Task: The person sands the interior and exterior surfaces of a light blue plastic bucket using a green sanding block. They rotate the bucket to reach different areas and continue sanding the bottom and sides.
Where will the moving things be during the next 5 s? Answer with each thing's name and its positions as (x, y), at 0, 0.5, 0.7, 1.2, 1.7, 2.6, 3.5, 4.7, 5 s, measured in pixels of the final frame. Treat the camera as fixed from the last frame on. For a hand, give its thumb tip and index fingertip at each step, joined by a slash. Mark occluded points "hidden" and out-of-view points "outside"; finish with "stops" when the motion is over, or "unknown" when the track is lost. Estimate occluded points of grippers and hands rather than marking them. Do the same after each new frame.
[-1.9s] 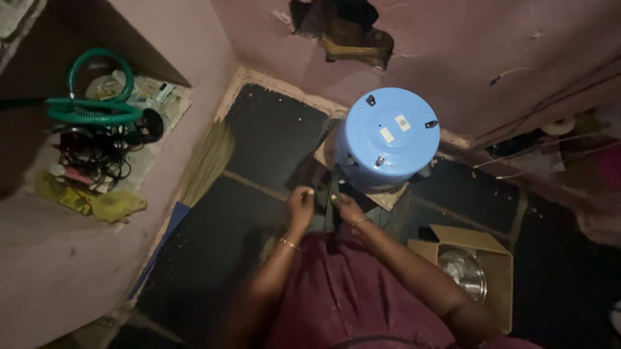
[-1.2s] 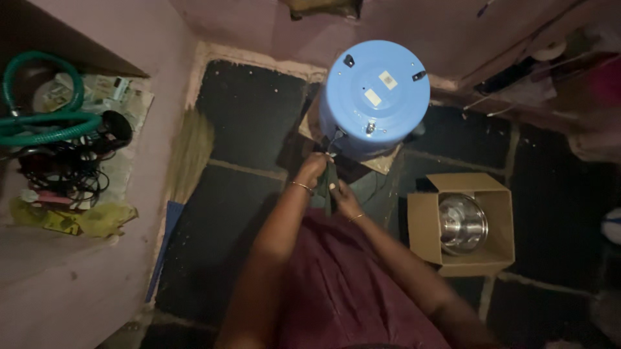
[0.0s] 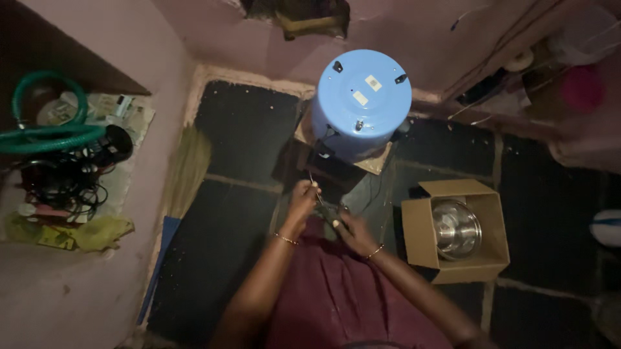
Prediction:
dark green folded sanding cloth: (330, 215) (332, 130) (339, 125) (351, 137) (377, 148) (352, 123) (362, 133) (330, 133) (338, 135)
black power cord with plug: (318, 197) (327, 143) (331, 136) (337, 136) (338, 137) (331, 115) (291, 132) (308, 131) (303, 127)
left hand: (317, 183)/(317, 184) (324, 156)/(330, 141) (329, 138)/(328, 132) (329, 142)/(325, 133) (306, 132)/(301, 130) (326, 119)/(314, 135) (228, 124)/(234, 143) (293, 106)/(286, 126) (275, 104)/(265, 126)
right hand: (336, 223)/(335, 219) (336, 130)/(347, 132) (345, 124)/(356, 129) (362, 137)/(365, 151) (383, 146)/(379, 158) (359, 115)/(370, 136) (367, 129)/(372, 147) (336, 120)/(341, 139) (342, 124)/(346, 143)

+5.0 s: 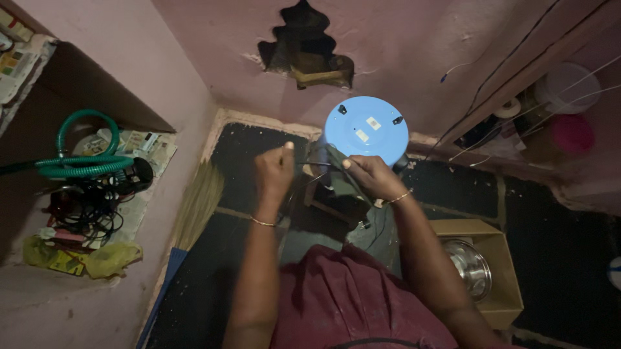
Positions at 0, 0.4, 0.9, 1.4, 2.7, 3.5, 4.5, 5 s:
dark green folded sanding cloth: (343, 173) (368, 172) (348, 170) (359, 175) (356, 172) (344, 167) (346, 196) (391, 147)
black power cord with plug: (312, 165) (311, 159) (337, 172) (325, 167) (337, 150) (326, 172) (324, 199) (315, 193)
left hand: (289, 144)/(280, 162) (268, 150)/(261, 163) (340, 170)/(328, 176) (308, 164)/(304, 167) (340, 159)/(325, 173) (330, 163)/(325, 174) (340, 199)/(328, 204) (314, 182)/(309, 185)
right hand: (346, 163)/(350, 180) (371, 163)/(378, 180) (352, 158)/(357, 175) (362, 162)/(364, 179) (363, 162)/(358, 178) (364, 168)/(364, 173) (367, 168)/(354, 177) (413, 150)/(417, 146)

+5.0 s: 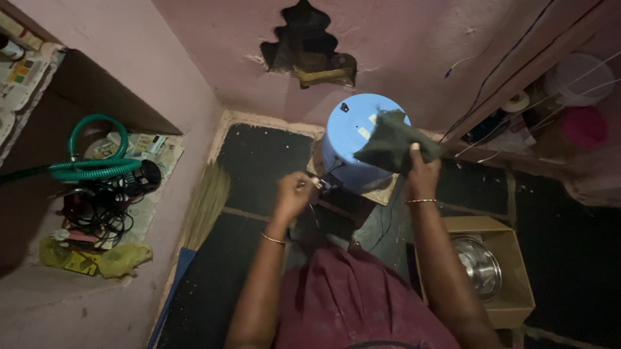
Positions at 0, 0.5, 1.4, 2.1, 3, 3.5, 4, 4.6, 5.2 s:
dark green folded sanding cloth: (393, 142) (369, 152) (358, 189) (396, 200) (394, 192) (386, 149) (383, 137) (367, 138) (362, 130)
black power cord with plug: (316, 190) (331, 165) (353, 204) (290, 230) (285, 221) hidden hidden hidden hidden
left hand: (315, 179)/(311, 183) (318, 169)/(319, 174) (354, 209)/(349, 210) (287, 239)/(284, 227) (285, 220)/(277, 210) (353, 158)/(353, 151) (366, 139)/(349, 123) (345, 135)/(346, 126) (364, 157)/(360, 131)
right hand: (415, 145)/(419, 141) (407, 159)/(382, 148) (376, 180)/(367, 188) (417, 195)/(408, 198) (425, 180)/(413, 191) (411, 147)/(400, 142) (398, 138)/(410, 111) (388, 132)/(388, 125) (367, 143)/(365, 125)

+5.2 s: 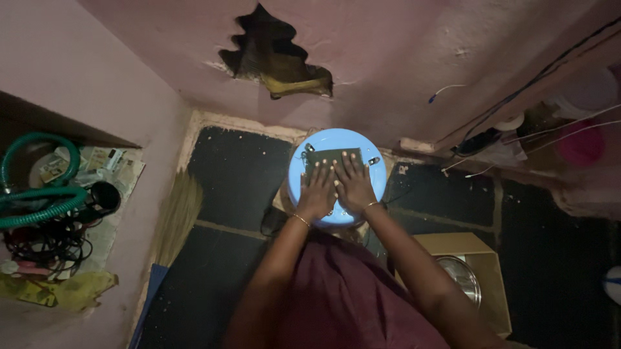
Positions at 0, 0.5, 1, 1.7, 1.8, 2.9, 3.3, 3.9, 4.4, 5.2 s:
dark green folded sanding cloth: (333, 167) (334, 161) (340, 176) (338, 155) (336, 154) (363, 177) (363, 179) (318, 169) (308, 164) (302, 201)
left hand: (335, 196)/(331, 167) (336, 189)/(332, 162) (338, 198)/(337, 176) (340, 178)/(331, 152) (339, 176)/(328, 150) (361, 198)/(363, 175) (359, 202)/(360, 179) (315, 194)/(307, 170) (300, 182)/(291, 157) (294, 216)/(293, 199)
right hand: (338, 183)/(336, 161) (338, 177)/(337, 156) (342, 196)/(345, 174) (337, 159)/(334, 138) (335, 156)/(332, 135) (364, 190)/(373, 168) (361, 193)/(368, 170) (319, 186)/(313, 162) (303, 176)/(297, 153) (311, 219)/(301, 200)

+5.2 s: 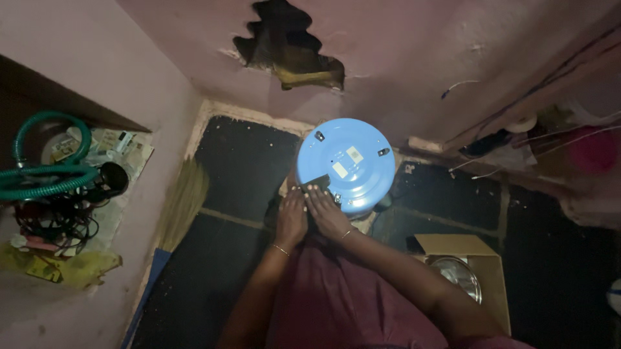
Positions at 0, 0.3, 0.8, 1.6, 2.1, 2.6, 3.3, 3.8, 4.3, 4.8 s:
dark green folded sanding cloth: (310, 194) (319, 204) (348, 212) (375, 195) (343, 211) (324, 210) (328, 178) (349, 158) (322, 162) (341, 168)
left hand: (301, 209)/(301, 192) (315, 220)/(313, 204) (335, 238)/(342, 218) (370, 230)/(371, 197) (320, 245)/(326, 214) (303, 224)/(301, 199) (332, 205)/(327, 182) (342, 182)/(341, 159) (312, 176)/(307, 157) (330, 187)/(332, 168)
right hand: (319, 213)/(309, 193) (333, 226)/(320, 207) (364, 225)/(350, 210) (375, 202)/(379, 183) (331, 237)/(343, 213) (315, 226)/(319, 204) (336, 190)/(335, 168) (344, 167)/(354, 147) (312, 172)/(311, 152) (338, 184)/(337, 162)

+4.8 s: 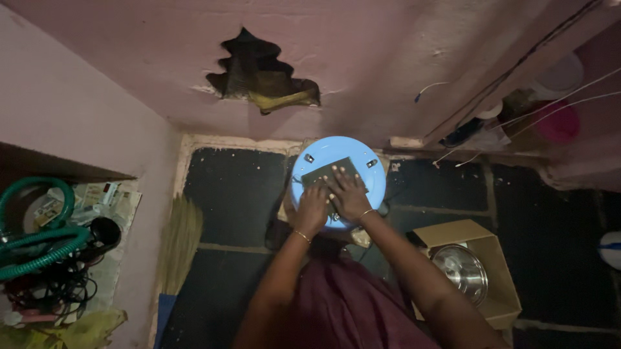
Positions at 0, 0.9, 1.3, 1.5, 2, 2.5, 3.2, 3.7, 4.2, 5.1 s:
dark green folded sanding cloth: (332, 181) (328, 163) (339, 164) (344, 167) (362, 189) (359, 199) (313, 199) (320, 224) (353, 219) (366, 195)
left hand: (324, 202)/(323, 183) (343, 186)/(320, 168) (345, 190)/(332, 165) (344, 199)/(335, 172) (355, 222)/(352, 193) (351, 231)/(351, 203) (308, 230)/(305, 205) (320, 252)/(316, 227) (343, 251)/(347, 224) (365, 231)/(361, 199)
right hand: (332, 197)/(327, 176) (325, 167)/(319, 147) (336, 166)/(340, 144) (341, 172)/(345, 151) (357, 196)/(368, 175) (354, 207)/(365, 186) (307, 205)/(305, 186) (325, 240)/(322, 216) (354, 235)/(357, 213) (363, 200)/(369, 181)

